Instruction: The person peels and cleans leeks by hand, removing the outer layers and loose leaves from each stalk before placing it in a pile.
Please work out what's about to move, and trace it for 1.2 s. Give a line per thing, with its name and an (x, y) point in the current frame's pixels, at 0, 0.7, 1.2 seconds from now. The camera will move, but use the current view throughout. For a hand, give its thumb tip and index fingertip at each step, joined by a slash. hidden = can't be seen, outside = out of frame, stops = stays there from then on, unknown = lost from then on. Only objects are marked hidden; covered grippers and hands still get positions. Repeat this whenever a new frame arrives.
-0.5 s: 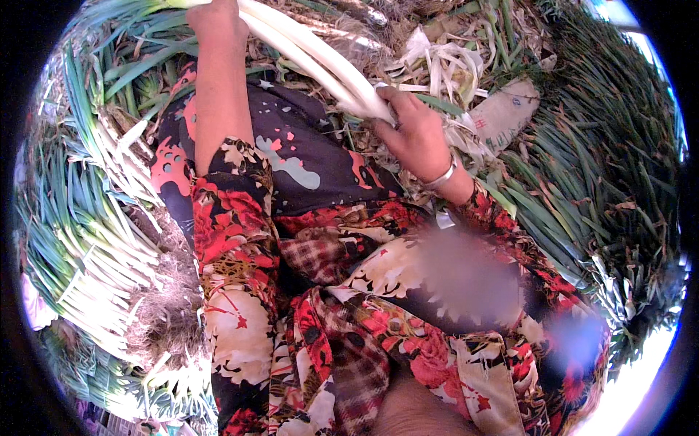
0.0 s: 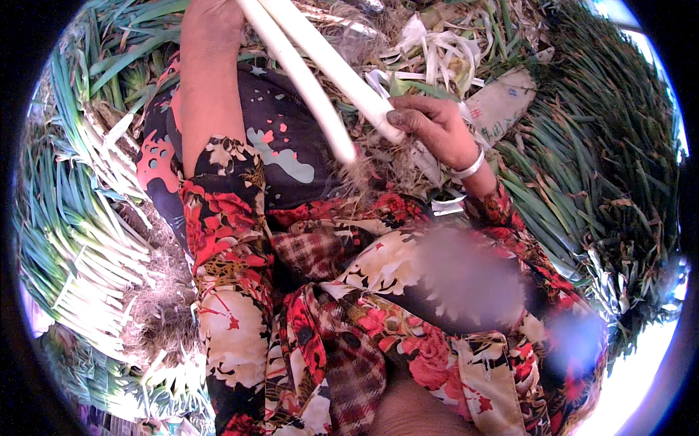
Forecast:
right hand: (398, 116)/(388, 108) (387, 122)/(392, 112) (396, 129)/(395, 121)

